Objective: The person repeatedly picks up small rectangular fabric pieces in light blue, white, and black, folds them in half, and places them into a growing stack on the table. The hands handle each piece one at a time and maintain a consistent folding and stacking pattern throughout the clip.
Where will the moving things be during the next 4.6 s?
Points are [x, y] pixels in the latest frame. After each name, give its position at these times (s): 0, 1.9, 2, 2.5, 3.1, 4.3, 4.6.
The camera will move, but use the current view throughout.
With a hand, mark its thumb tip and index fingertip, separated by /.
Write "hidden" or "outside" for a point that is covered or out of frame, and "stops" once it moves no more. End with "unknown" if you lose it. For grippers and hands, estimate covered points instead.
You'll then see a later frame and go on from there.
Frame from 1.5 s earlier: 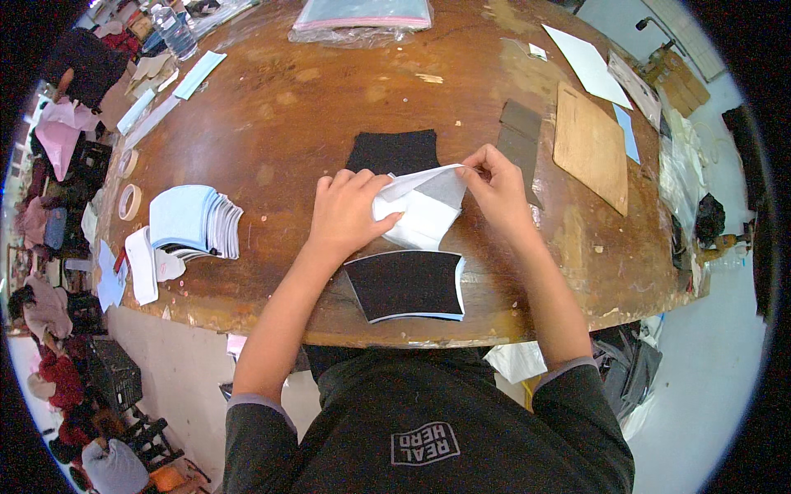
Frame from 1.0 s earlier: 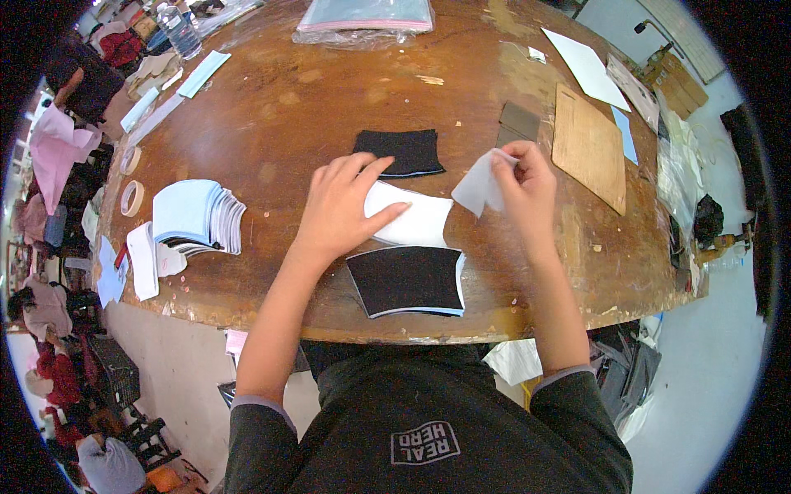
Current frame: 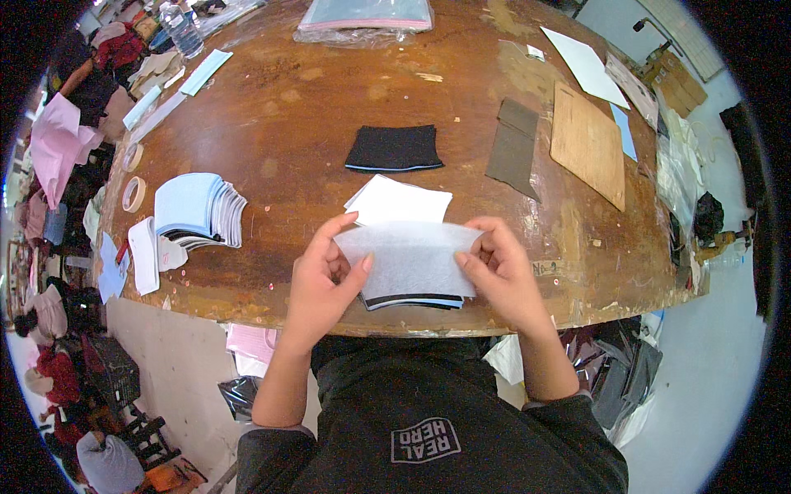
thin white fabric piece: [409, 258] [404, 276] [404, 276] hidden hidden hidden hidden
black fabric piece: [394, 146] [388, 154] [402, 199] [406, 268] stops
left hand: [367, 258]/[351, 213] [373, 168]/[368, 154] [371, 195]/[364, 180] [369, 271]/[350, 227] [364, 268]/[349, 235] [370, 227]/[372, 206] [378, 219]/[375, 199]
right hand: [458, 257]/[462, 230] [408, 163]/[412, 154] [433, 190]/[439, 177] [442, 268]/[455, 240] [450, 258]/[460, 238] [425, 216]/[426, 211] [414, 206]/[420, 202]

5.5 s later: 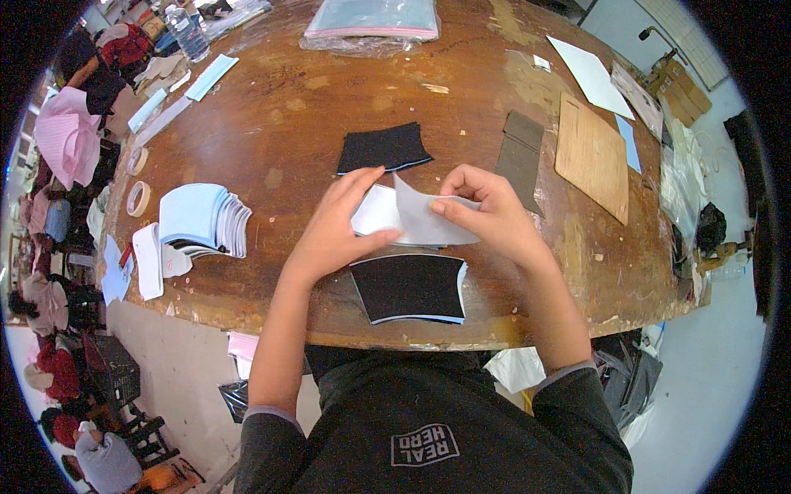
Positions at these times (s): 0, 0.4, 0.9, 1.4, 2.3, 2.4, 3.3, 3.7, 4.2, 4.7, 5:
thin white fabric piece: [429, 216] [443, 287] [423, 288] [408, 286] [410, 289] [410, 289] [410, 289] [410, 289] hidden hidden hidden
black fabric piece: [383, 147] [383, 147] [383, 147] [383, 147] [383, 147] [383, 147] [387, 165] [411, 219] [414, 282] stops
thin white fabric piece: [376, 212] [376, 212] [376, 212] [376, 212] [399, 215] [394, 219] stops
left hand: [391, 239]/[384, 171] [379, 259]/[369, 210] [384, 279]/[382, 262] [370, 279]/[355, 247] [368, 228]/[370, 217] [363, 232]/[364, 223] [372, 179]/[369, 159] [372, 239]/[395, 191] [369, 272]/[356, 238] [366, 275]/[348, 237] [368, 279]/[352, 240]
right hand: [435, 206]/[445, 203] [447, 260]/[447, 240] [449, 275]/[441, 240] [450, 277]/[447, 246] [428, 228]/[423, 211] [423, 226]/[418, 210] [410, 165]/[413, 158] [437, 200]/[436, 192] [448, 274]/[450, 246] [438, 278]/[444, 249] [438, 281]/[447, 251]

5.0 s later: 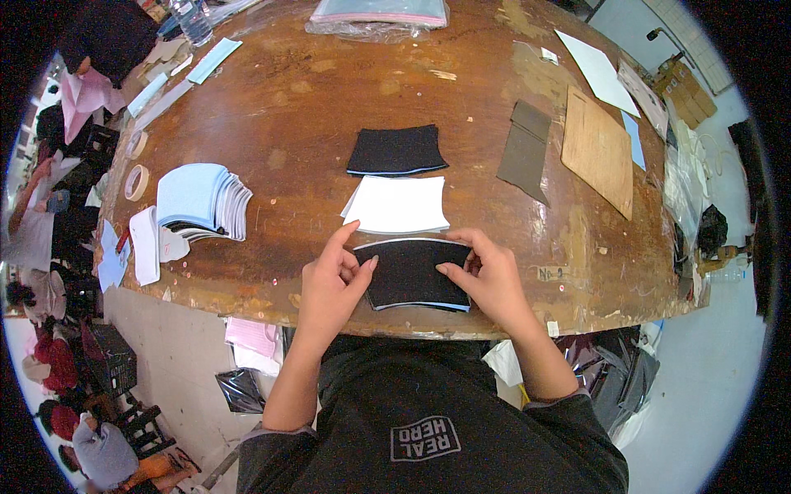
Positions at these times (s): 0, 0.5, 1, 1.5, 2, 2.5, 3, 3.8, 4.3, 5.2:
thin white fabric piece: [399, 204] [398, 203] [399, 204] [415, 204] [453, 159] [416, 216] [415, 264] [415, 274] [408, 277] [416, 277]
stack of white fabric pieces: [398, 206] [398, 208] [399, 214] [411, 220] [404, 212] stops
left hand: [371, 264]/[355, 223] [360, 228]/[369, 211] [382, 219]/[375, 198] [386, 219]/[372, 194] [379, 225]/[369, 193] [398, 196]/[404, 184] [375, 251]/[370, 255] [371, 266]/[348, 271] [390, 314]/[384, 283] [376, 194]/[375, 184]
right hand: [443, 268]/[453, 237] [441, 234]/[430, 217] [427, 209]/[433, 203] [468, 185]/[473, 161] [469, 166]/[474, 175] [459, 212]/[444, 201] [460, 252]/[462, 250] [449, 271]/[464, 239] [426, 325]/[419, 271] [424, 188]/[420, 169]

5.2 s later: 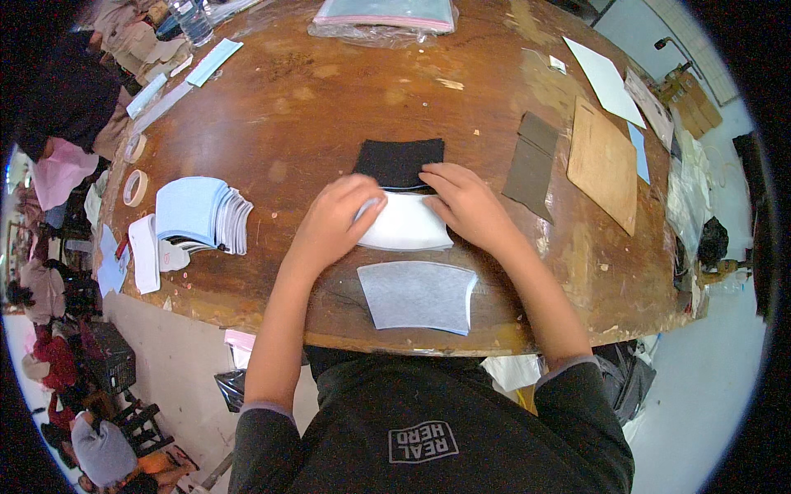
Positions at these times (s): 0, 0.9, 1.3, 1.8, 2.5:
black fabric piece: [399, 163] [408, 171] [423, 283] [418, 291] [416, 293]
left hand: [379, 210]/[378, 198] [380, 169]/[377, 154] [381, 277]/[372, 237] [380, 286]/[369, 246] [365, 245]/[375, 232]
right hand: [428, 203]/[424, 183] [451, 175]/[456, 165] [462, 280]/[469, 266] [452, 288]/[468, 269] [450, 248]/[442, 233]

